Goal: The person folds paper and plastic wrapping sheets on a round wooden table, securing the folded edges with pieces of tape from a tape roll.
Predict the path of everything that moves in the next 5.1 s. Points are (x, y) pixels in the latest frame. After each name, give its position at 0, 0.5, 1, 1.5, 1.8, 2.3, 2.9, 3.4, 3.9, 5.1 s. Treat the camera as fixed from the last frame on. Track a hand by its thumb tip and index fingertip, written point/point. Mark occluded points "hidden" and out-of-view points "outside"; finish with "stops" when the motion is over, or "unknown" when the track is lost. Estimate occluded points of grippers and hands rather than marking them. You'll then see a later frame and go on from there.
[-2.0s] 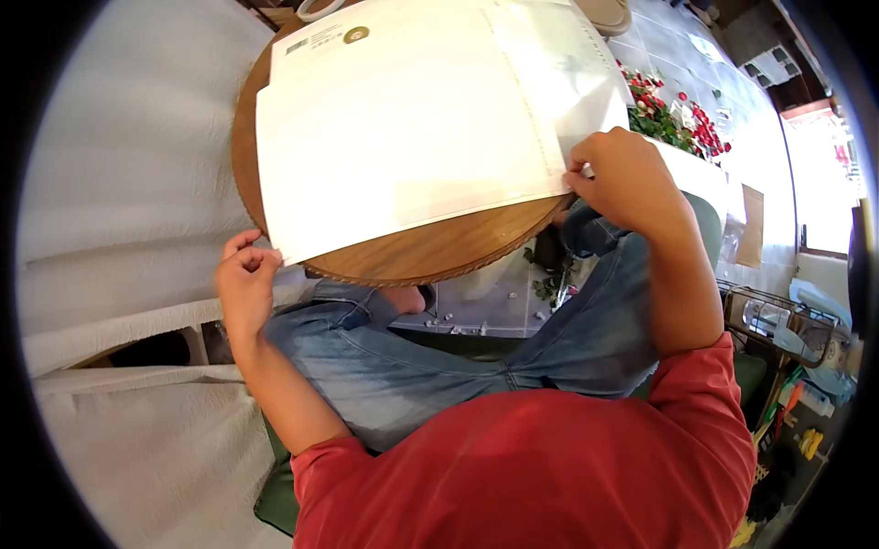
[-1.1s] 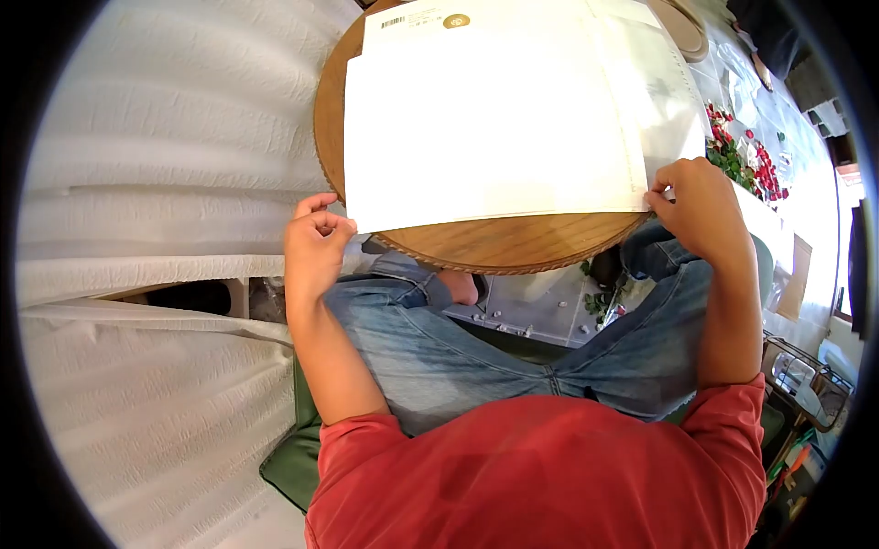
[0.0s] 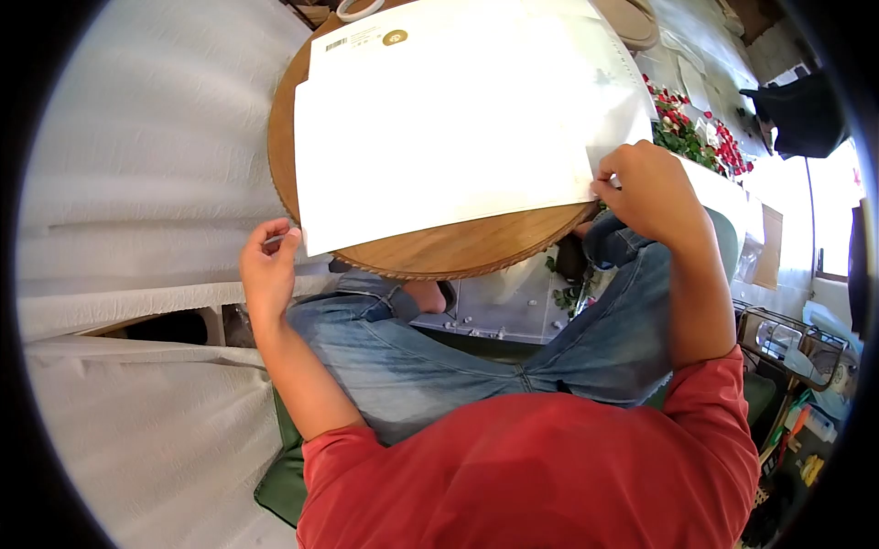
white paper sheet with clear plastic flap: (460, 130) (460, 130) (460, 130) (460, 130) (460, 130) (460, 130) (460, 130) (460, 130) (481, 133) (485, 135)
left hand: (296, 231)/(288, 222) (345, 249)/(323, 201) (392, 220)/(381, 174) (540, 205)/(559, 186) (433, 215)/(452, 195) (306, 246)/(307, 228) (360, 266)/(349, 218) (337, 241)/(303, 213) (579, 202)/(567, 200) (563, 332)/(557, 326)
right hand: (603, 182)/(613, 184) (613, 182)/(619, 183) (609, 191)/(615, 189) (614, 189)/(617, 185) (613, 191)/(615, 186) (606, 197)/(610, 192) (603, 199)/(606, 193) (601, 202)/(604, 196) (606, 204)/(606, 203) (645, 334)/(652, 320)

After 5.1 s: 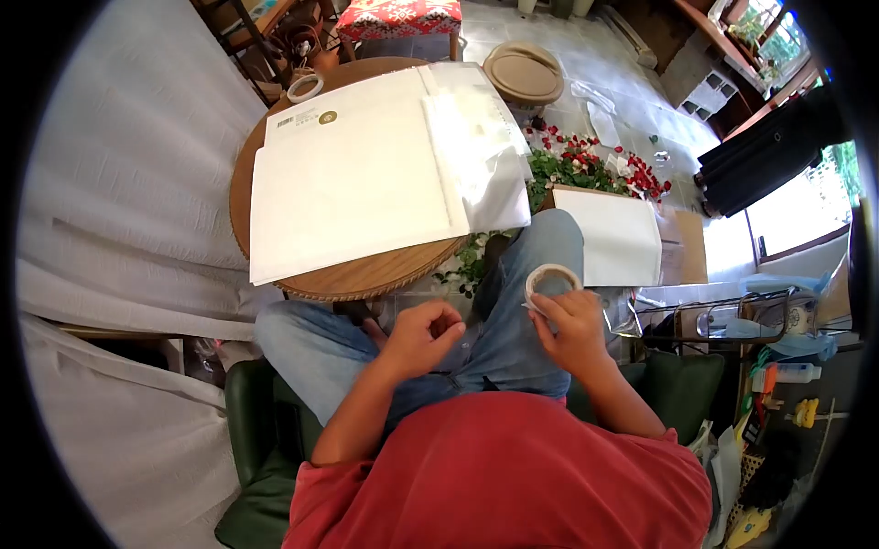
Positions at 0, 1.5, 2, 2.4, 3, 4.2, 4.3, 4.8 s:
white paper sheet with clear plastic flap: (382, 183) (360, 192) (360, 172) (353, 193) (450, 204) (636, 225) (631, 230) (624, 234)
left hand: (460, 327)/(455, 324) (435, 337)/(433, 324) (436, 337)/(435, 324) (424, 320)/(427, 298) (395, 286)/(397, 281) (468, 309)/(469, 304) (468, 310)/(469, 306) (478, 318)/(476, 313)
right hand: (535, 319)/(536, 304) (463, 221)/(461, 215) (461, 192)/(471, 191) (506, 197)/(497, 193) (591, 231)/(567, 239) (654, 256)/(659, 258) (647, 261)/(652, 263) (628, 278)/(630, 281)

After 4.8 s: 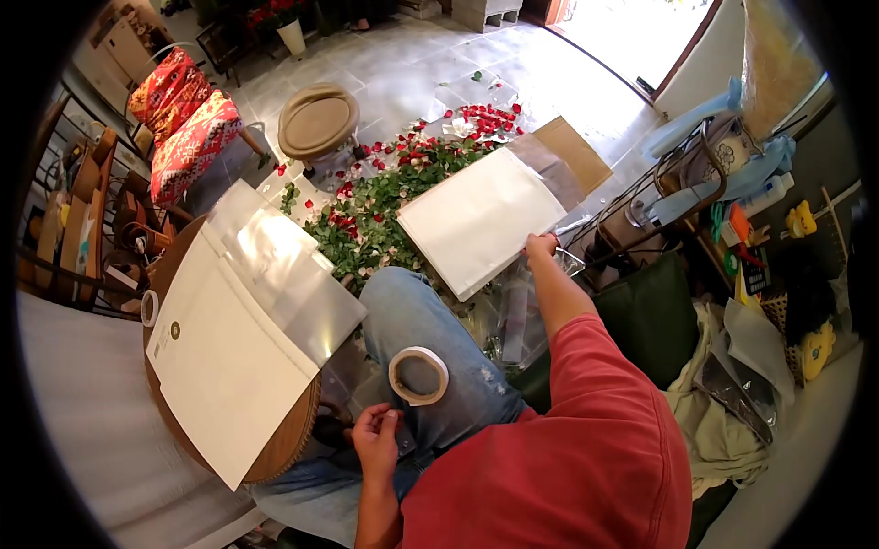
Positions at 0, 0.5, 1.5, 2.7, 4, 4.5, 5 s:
white paper sheet with clear plastic flap: (244, 354) (244, 354) (230, 367) (218, 367) (218, 368) (208, 384) (221, 373)
roll of white tape: (418, 375) (412, 381) (219, 331) (215, 314) (242, 338) (218, 334) (237, 349)
left hand: (390, 412)/(388, 406) (415, 413)/(389, 387) (269, 420)/(254, 404) (254, 416)/(237, 402) (247, 421)/(238, 412) (232, 433)/(227, 431) (262, 428)/(254, 423)
right hand: (529, 234)/(533, 234) (442, 358)/(432, 337) (233, 354)/(232, 340) (228, 333)/(224, 319) (272, 358)/(261, 358) (255, 372)/(219, 345) (287, 389)/(244, 360)

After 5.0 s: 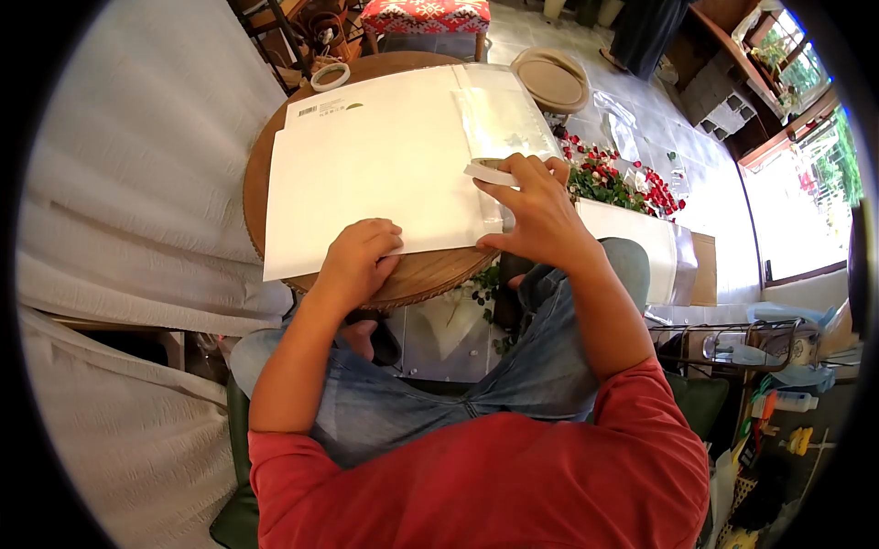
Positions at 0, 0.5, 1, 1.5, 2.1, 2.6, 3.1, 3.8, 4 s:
roll of white tape: (500, 173) (508, 166) (513, 163) (500, 178) (443, 255) (459, 257) (502, 240) (457, 255) (474, 249)
left hand: (393, 255)/(395, 243) (403, 261)/(406, 252) (417, 266)/(416, 218) (416, 265)/(407, 213) (405, 267)/(407, 262) (373, 261)/(370, 269) (414, 268)/(407, 269) (407, 254)/(412, 258) (405, 255)/(410, 251)
right hand: (487, 242)/(482, 186) (488, 210)/(499, 188) (503, 180)/(503, 176) (490, 197)/(500, 201) (443, 275)/(456, 282) (452, 255)/(461, 236) (488, 229)/(494, 223) (475, 253)/(462, 242) (488, 233)/(473, 224)

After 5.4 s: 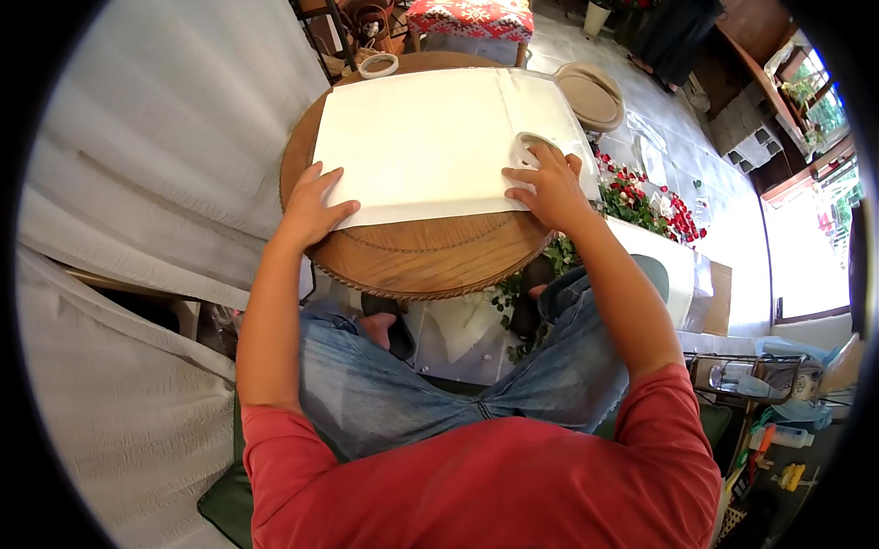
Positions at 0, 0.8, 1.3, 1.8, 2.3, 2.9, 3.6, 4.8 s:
roll of white tape: (537, 151) (581, 136) (551, 168) (485, 231) (542, 213) (568, 199) (564, 200) hidden
left hand: (354, 206)/(336, 171) (404, 273)/(399, 222) (399, 284)/(395, 237) (420, 234)/(425, 241) (425, 237)/(420, 245) (401, 207)/(402, 212) (311, 231)/(311, 235) (316, 241)/(312, 242)
right hand: (512, 195)/(508, 176) (553, 157)/(561, 149) (585, 184)/(574, 213) (515, 252)/(522, 271) (517, 213)/(524, 203) (547, 201)/(548, 192) (560, 206)/(559, 202) (552, 208)/(556, 208)

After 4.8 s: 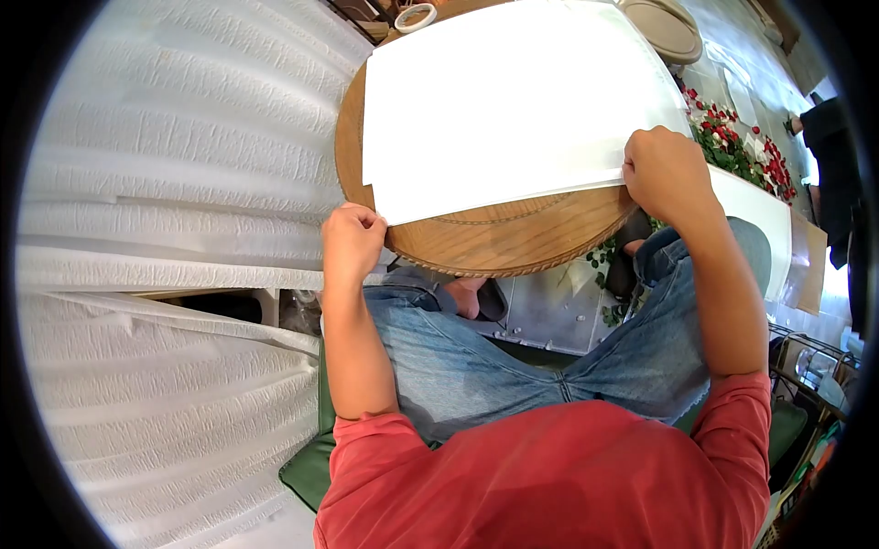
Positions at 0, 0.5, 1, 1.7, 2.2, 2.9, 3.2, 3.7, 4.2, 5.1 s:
left hand: (378, 221)/(374, 223) (378, 219)/(374, 224) (382, 221)/(374, 230) (448, 242)/(422, 194) (436, 239)/(388, 200) unknown

